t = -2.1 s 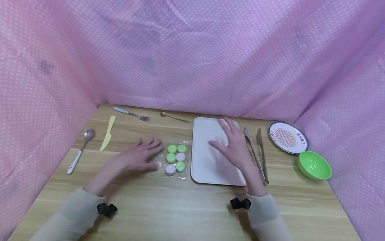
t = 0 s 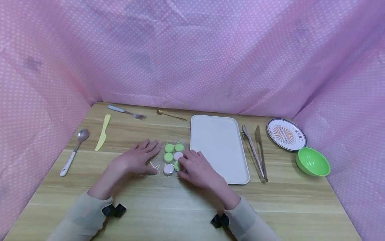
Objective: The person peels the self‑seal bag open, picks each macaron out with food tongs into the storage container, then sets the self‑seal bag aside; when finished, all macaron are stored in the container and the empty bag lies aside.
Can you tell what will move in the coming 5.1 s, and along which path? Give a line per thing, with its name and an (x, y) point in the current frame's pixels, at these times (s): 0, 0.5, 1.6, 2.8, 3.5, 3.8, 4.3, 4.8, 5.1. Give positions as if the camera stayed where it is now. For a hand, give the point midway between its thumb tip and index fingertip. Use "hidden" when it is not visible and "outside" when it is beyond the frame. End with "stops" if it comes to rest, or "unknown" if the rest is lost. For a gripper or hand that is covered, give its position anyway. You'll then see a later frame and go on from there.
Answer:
right hand: (178, 174) (180, 172) (182, 169) (182, 168) (188, 166) (187, 166) (183, 163) (187, 162) (189, 161)

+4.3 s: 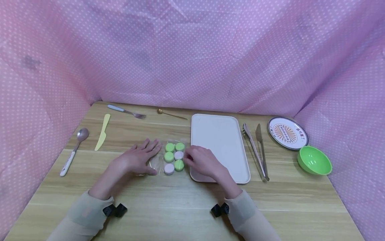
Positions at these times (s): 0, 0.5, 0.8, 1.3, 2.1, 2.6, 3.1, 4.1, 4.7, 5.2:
right hand: (183, 162) (187, 161) (189, 160) (186, 159) (186, 156) (186, 156) (186, 156) (190, 156) (186, 152) (193, 154)

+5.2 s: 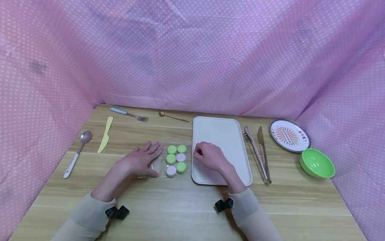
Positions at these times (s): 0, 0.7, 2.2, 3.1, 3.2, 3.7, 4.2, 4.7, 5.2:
metal food tongs: (259, 155) (259, 155) hidden (259, 154) (259, 154) (260, 154) (261, 151) (253, 137) (223, 131)
pink macaron: (181, 157) (181, 157) (181, 157) (181, 157) (181, 157) (181, 157) (180, 157) (178, 157) (174, 156)
green macaron: (182, 149) (182, 149) (182, 149) (182, 149) (182, 149) (182, 149) (180, 149) (179, 148) (174, 148)
right hand: (195, 156) (243, 140) unknown

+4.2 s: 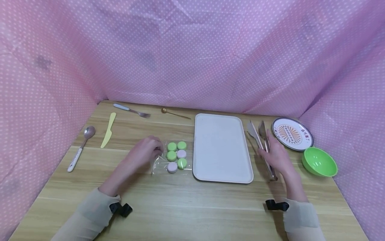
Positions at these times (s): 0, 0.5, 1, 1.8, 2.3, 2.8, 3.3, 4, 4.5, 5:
clear self-seal bag: (168, 157) (169, 156) (166, 154) (163, 153) (160, 152) stops
metal food tongs: (263, 149) (255, 134) (224, 128) (214, 136) (211, 143) (207, 149) (202, 151) (204, 151) (198, 151) (196, 150)
pink macaron: (182, 154) (180, 154) (175, 152) (173, 152) (170, 151) stops
green macaron: (182, 145) (181, 145) (176, 144) (175, 144) (172, 143) stops
left hand: (160, 154) (158, 149) (152, 145) (152, 144) (148, 142) stops
right hand: (265, 139) (256, 131) (221, 126) (208, 138) (207, 146) (202, 154) (196, 154) (198, 154) (193, 155) (191, 155)

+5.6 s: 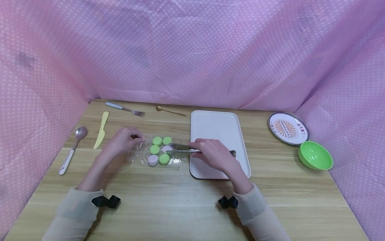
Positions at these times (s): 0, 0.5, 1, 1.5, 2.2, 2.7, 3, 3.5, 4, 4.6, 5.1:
metal food tongs: (194, 149) (193, 149) (196, 149) (197, 150) (206, 145) (229, 135) (229, 135) (228, 134) (229, 134) (204, 145) (194, 144)
pink macaron: (167, 149) (168, 149) (169, 149) (171, 150) (179, 144) (203, 131) stops
right hand: (188, 153) (188, 153) (190, 153) (192, 155) (201, 149) (224, 134) (224, 134) (223, 134) (223, 134) (199, 147) (188, 148)

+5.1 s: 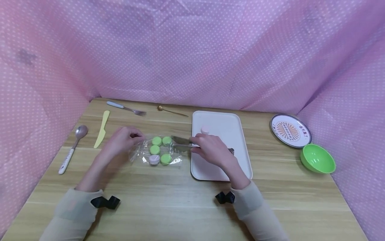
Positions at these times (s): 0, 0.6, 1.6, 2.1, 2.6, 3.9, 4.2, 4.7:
metal food tongs: (196, 145) (191, 143) (195, 144) (196, 144) (232, 136) (246, 138) stops
green macaron: (167, 141) (167, 139) (171, 144) (171, 143) (206, 128) (223, 131) stops
right hand: (190, 149) (186, 146) (190, 149) (191, 149) (225, 137) (242, 139) stops

